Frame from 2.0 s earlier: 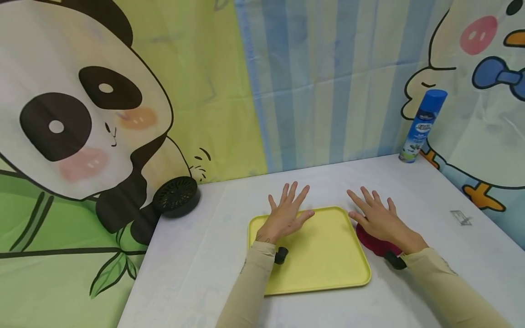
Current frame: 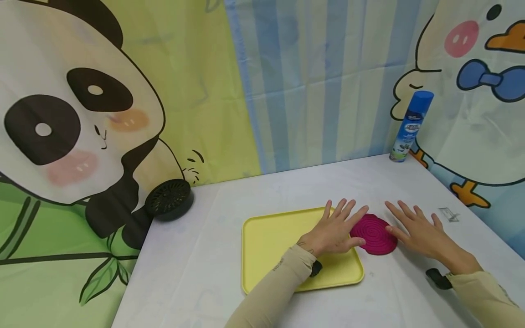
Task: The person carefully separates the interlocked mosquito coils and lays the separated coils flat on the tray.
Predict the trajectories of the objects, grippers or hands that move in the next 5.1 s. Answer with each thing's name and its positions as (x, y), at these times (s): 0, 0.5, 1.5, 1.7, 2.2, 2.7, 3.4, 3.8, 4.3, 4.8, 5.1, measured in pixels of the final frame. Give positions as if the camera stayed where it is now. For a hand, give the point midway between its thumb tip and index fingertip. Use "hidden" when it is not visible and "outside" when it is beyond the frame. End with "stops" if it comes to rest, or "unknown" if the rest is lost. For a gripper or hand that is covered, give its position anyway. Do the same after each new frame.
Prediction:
magenta spiral mosquito coil: (373, 234) (373, 234) (373, 234) (373, 234) (373, 234) (373, 234) (379, 233) (380, 232) (381, 231) stops
magenta spiral mosquito coil: (373, 234) (373, 234) (373, 234) (373, 234) (373, 234) (373, 234) (379, 233) (380, 232) (381, 231) stops
left hand: (366, 224) (377, 230) (380, 241) (380, 243) (376, 242) (374, 240) (376, 239) (377, 239) (375, 236) (372, 230) (373, 227)
right hand: (384, 217) (388, 221) (382, 239) (381, 241) (381, 241) (381, 240) (379, 238) (379, 236) (381, 235) (386, 233) (388, 230)

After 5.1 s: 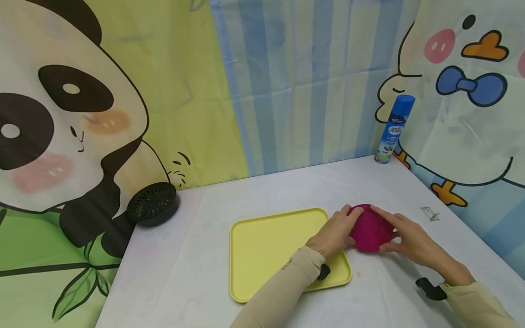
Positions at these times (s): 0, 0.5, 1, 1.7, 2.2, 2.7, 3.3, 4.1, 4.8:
magenta spiral mosquito coil: (369, 229) (370, 226) (370, 222) (372, 218) (370, 208) (367, 205) (363, 203) (365, 206) (362, 203)
magenta spiral mosquito coil: (369, 229) (370, 226) (370, 222) (372, 218) (370, 208) (367, 205) (370, 207) stops
left hand: (359, 228) (358, 221) (353, 210) (353, 210) (349, 204) (345, 202) (347, 205) (350, 209) (347, 205)
right hand: (374, 230) (378, 227) (385, 217) (390, 212) (388, 206) (386, 204) (389, 203) (388, 208) (387, 208)

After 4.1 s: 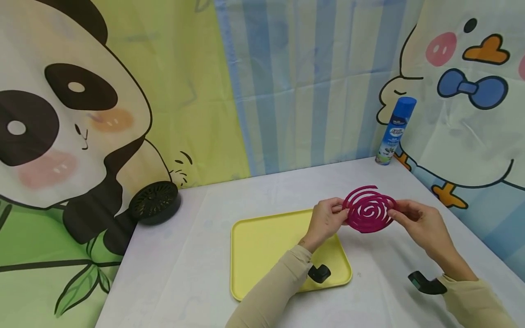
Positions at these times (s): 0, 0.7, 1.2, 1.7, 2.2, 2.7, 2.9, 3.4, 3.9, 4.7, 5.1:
magenta spiral mosquito coil: (366, 207) (363, 204) (350, 201) (333, 201) (317, 202) (304, 205) (298, 208) (286, 213) (275, 218) (266, 228) (264, 233)
magenta spiral mosquito coil: (372, 212) (372, 211) (364, 206) (353, 204) (345, 202) (341, 202) (338, 203) (334, 205) (329, 206) (326, 209) (323, 210)
left hand: (351, 209) (348, 205) (335, 205) (320, 205) (305, 206) (292, 208) (286, 210) (273, 216) (262, 220) (252, 227) (251, 233)
right hand: (389, 209) (388, 209) (380, 204) (368, 201) (359, 201) (356, 200) (352, 201) (347, 203) (343, 205) (339, 207) (338, 208)

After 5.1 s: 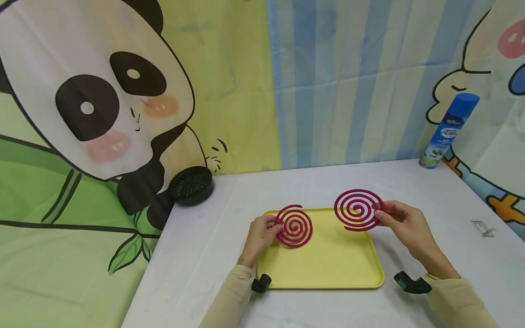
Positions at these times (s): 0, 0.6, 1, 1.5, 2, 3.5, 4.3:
magenta spiral mosquito coil: (294, 227) (294, 237) (293, 239) (290, 240) stops
magenta spiral mosquito coil: (358, 210) (356, 212) (353, 215) (347, 220) (344, 227) (336, 244) (338, 243)
right hand: (375, 210) (371, 212) (368, 214) (361, 219) (356, 224) (346, 235) (348, 234)

